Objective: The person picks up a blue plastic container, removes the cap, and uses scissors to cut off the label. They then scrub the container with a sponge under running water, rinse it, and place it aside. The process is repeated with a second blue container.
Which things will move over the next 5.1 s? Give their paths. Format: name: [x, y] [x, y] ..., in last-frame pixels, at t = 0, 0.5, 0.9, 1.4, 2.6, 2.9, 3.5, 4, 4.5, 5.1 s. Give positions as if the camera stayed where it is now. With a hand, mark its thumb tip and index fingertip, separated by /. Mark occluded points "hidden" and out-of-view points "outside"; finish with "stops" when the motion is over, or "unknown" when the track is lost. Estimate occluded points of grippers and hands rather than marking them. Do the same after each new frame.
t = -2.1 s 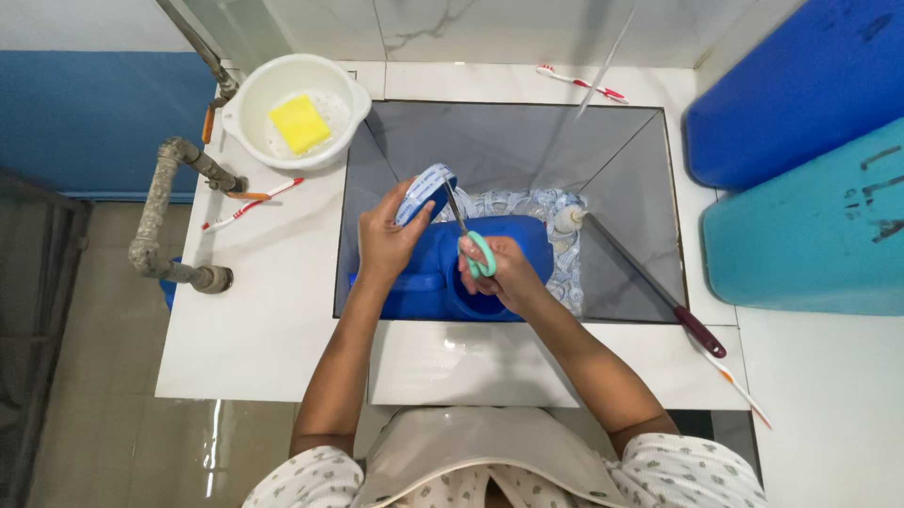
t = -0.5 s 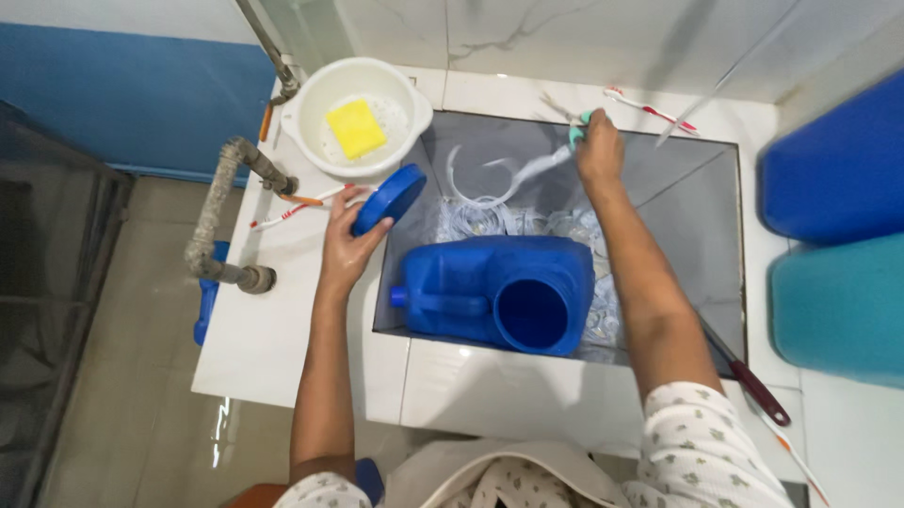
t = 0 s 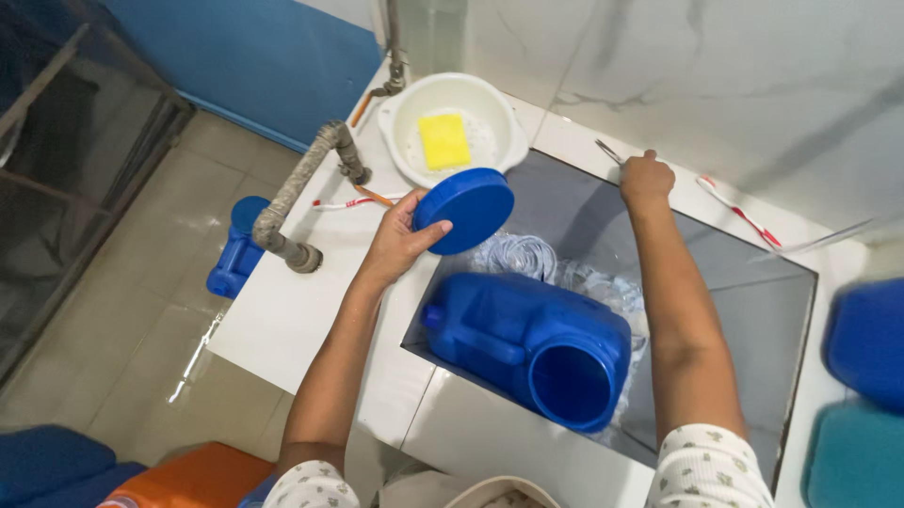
blue plastic water container: [525, 343] [525, 343] [525, 343] [525, 343] [525, 343] [525, 343] [525, 343] [525, 343] [606, 320] [610, 303]
round blue lid: [463, 210] [436, 240] [499, 228] [554, 258] [534, 222] [545, 223] [510, 267] [371, 275] [361, 268] [361, 268]
yellow and green sponge: [444, 141] [426, 111] [521, 220] [585, 225] [585, 248] [638, 246] [551, 260] [562, 339] [660, 282] [707, 252]
left hand: [450, 226]/[447, 202] [424, 234]/[422, 206] [490, 211]/[520, 210] [515, 230]/[571, 240] [518, 215]/[544, 216] [510, 202]/[517, 206] [504, 241]/[545, 245] [467, 312]/[454, 258] [631, 315]/[619, 290] [619, 314]/[602, 290]
right hand: [632, 167]/[631, 164] [418, 151]/[411, 119] [502, 245]/[520, 203] [568, 238]/[572, 211] [546, 244]/[579, 222] [611, 215]/[600, 227] [536, 274]/[538, 259] [564, 347]/[553, 333] [661, 284]/[656, 269] [694, 235]/[687, 245]

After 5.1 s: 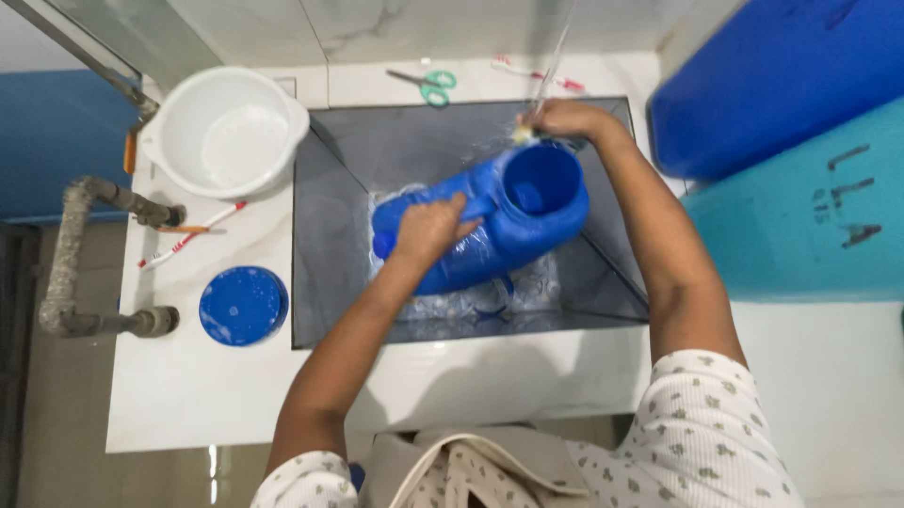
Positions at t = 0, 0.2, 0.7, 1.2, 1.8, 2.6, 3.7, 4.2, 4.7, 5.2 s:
blue plastic water container: [487, 219] [468, 205] [456, 195] [419, 206] [403, 207] [399, 203] [435, 183] [437, 175] [433, 184] [457, 170]
yellow and green sponge: [524, 133] [529, 110] [459, 204] [409, 277] [440, 175] [455, 253] [472, 113] [446, 141] [424, 208] [473, 183]
left hand: [479, 223]/[456, 208] [453, 200]/[425, 196] [428, 196]/[406, 212] [352, 221]/[340, 241] [345, 236]/[334, 260] [342, 223]/[333, 246] [428, 190]/[405, 179] [438, 221]/[423, 198] [392, 182]/[374, 183] [436, 177]/[415, 164]
right hand: [517, 123]/[521, 136] [536, 116]/[528, 112] [464, 223]/[461, 202] [419, 294]/[416, 276] [445, 186]/[444, 183] [449, 264]/[465, 241] [453, 122]/[459, 124] [450, 141]/[448, 143] [430, 233]/[428, 202] [420, 212]/[415, 193]

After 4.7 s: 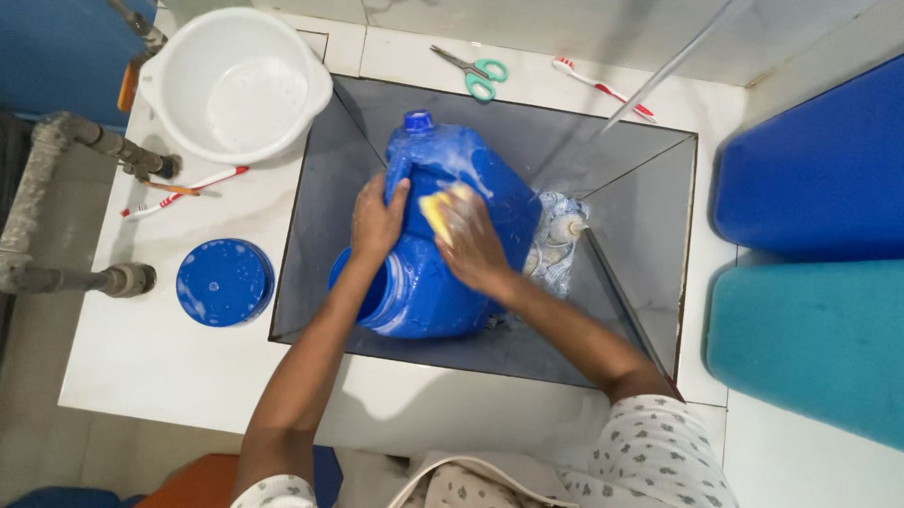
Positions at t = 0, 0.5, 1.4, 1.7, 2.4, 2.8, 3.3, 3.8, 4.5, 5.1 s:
blue plastic water container: [438, 233] [458, 228] [505, 228] [510, 226] [498, 234] [504, 223] [505, 230] [519, 229] [510, 218] [556, 212]
yellow and green sponge: [439, 213] [498, 199] [623, 168] [622, 173] [605, 170] [591, 168] [615, 148] [599, 183] [619, 151] [573, 141]
left hand: [406, 181]/[387, 175] [456, 186]/[435, 163] [519, 205]/[476, 199] [503, 211]/[488, 195] [490, 196]/[487, 187] [485, 189]/[480, 181] [499, 209]/[483, 191] [522, 200]/[516, 184] [498, 195]/[489, 181] [603, 182]/[612, 154]
right hand: [442, 241]/[444, 207] [433, 218]/[430, 196] [610, 167]/[622, 153] [614, 161]/[643, 154] [514, 197]/[553, 194] [604, 132]/[566, 102] [625, 97]/[614, 104] [623, 129]/[580, 126] [632, 98]/[620, 98] [613, 96]/[578, 94]

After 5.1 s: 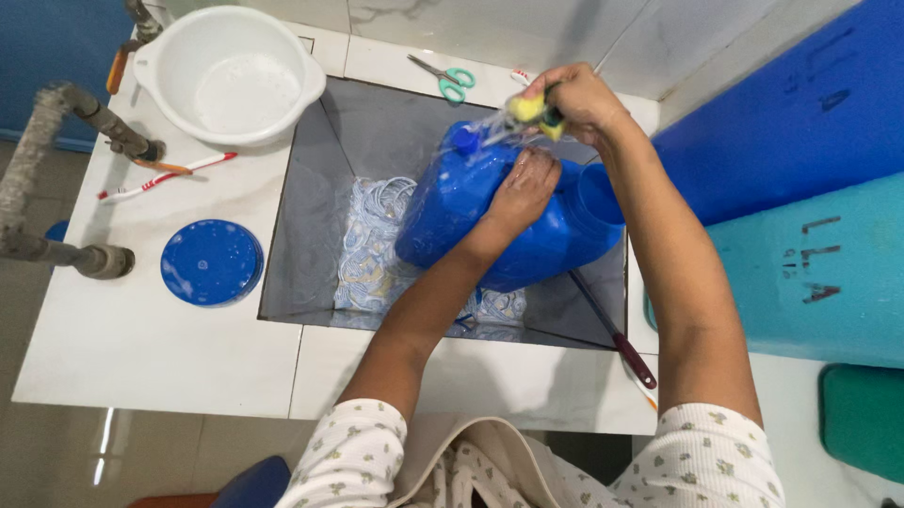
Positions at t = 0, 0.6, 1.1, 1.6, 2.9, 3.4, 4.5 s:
blue plastic water container: [508, 212] [504, 209] [463, 204] [499, 204] [298, 184] [242, 203] [260, 236]
green-handled scissors: [445, 78] [445, 78] [445, 78] [445, 78] [489, 158] [528, 207] [514, 247]
yellow and green sponge: [537, 113] [491, 122] [215, 89] stops
left hand: [545, 185]/[550, 162] [513, 192]/[508, 167] [471, 180]/[455, 164] [505, 174]/[499, 153] [144, 171]/[126, 165] [42, 157]/[42, 167] [75, 171]/[73, 178]
right hand: [553, 104]/[528, 102] [497, 122]/[495, 117] [515, 96]/[505, 103] [551, 104]/[538, 109] [495, 173]/[499, 163] [534, 227]/[531, 196] [524, 262]/[521, 238]

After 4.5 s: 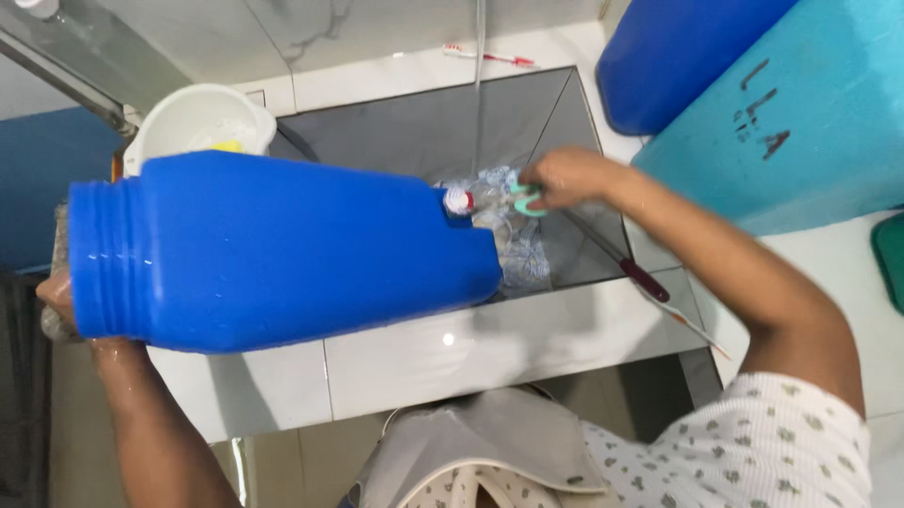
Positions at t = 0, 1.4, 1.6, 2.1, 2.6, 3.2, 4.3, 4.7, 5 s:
blue plastic water container: [282, 251] [322, 229] [336, 226] [351, 216] [399, 186] [442, 183] [442, 168] [407, 87] [334, 148]
green-handled scissors: [514, 199] [459, 127] [447, 138] [421, 76] [400, 22] [389, 30] stops
left hand: [117, 237]/[119, 243] [188, 262]/[173, 272] [219, 259]/[190, 267] [238, 259]/[223, 248] [354, 196]/[340, 190] [445, 161]/[423, 152] [364, 173]/[374, 166] [305, 191]/[337, 188] [209, 259]/[246, 252]
right hand: [530, 211]/[524, 188] [463, 151]/[469, 137] [462, 153]/[471, 148] [437, 95]/[451, 99] [413, 33]/[419, 33] [466, 41]/[459, 57] [436, 115]/[444, 62] outside outside

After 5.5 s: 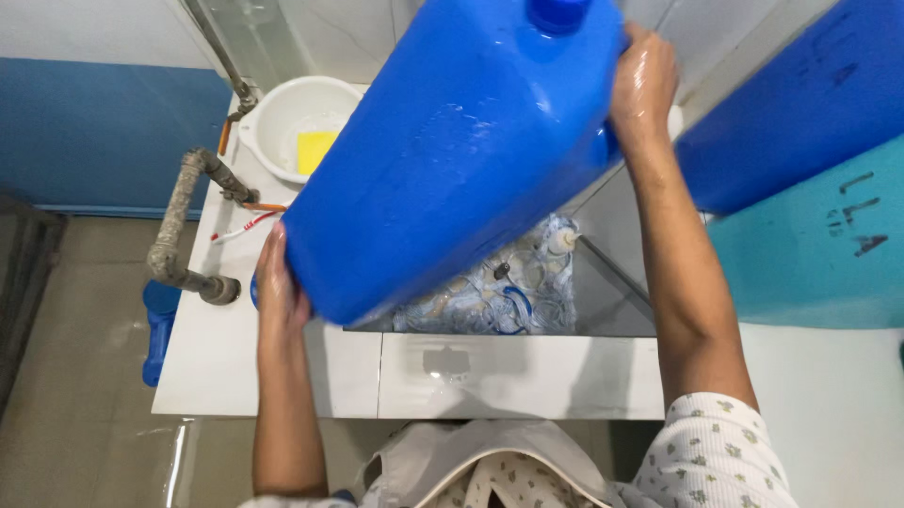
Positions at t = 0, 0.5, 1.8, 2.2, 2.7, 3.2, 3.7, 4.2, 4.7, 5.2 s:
blue plastic water container: [452, 155] [462, 144] [461, 158] [476, 172] [536, 165] [490, 185] [524, 223] [515, 218] [549, 229] [541, 212]
left hand: [287, 225]/[312, 220] [293, 220]/[313, 211] [297, 246]/[321, 234] [280, 207]/[278, 181] [611, 144]/[577, 55] [372, 134]/[354, 113] [521, 217]/[512, 191] [500, 211]/[476, 196] [557, 201]/[545, 182] [441, 207]/[440, 198]
right hand: [596, 38]/[610, 29] [609, 32]/[614, 43] [572, 58]/[593, 63] [578, 148]/[572, 135] [534, 191]/[517, 176] [599, 170]/[602, 157] [534, 192]/[547, 150] [579, 127]/[573, 137] [570, 148]/[563, 143] [536, 165]/[552, 163]

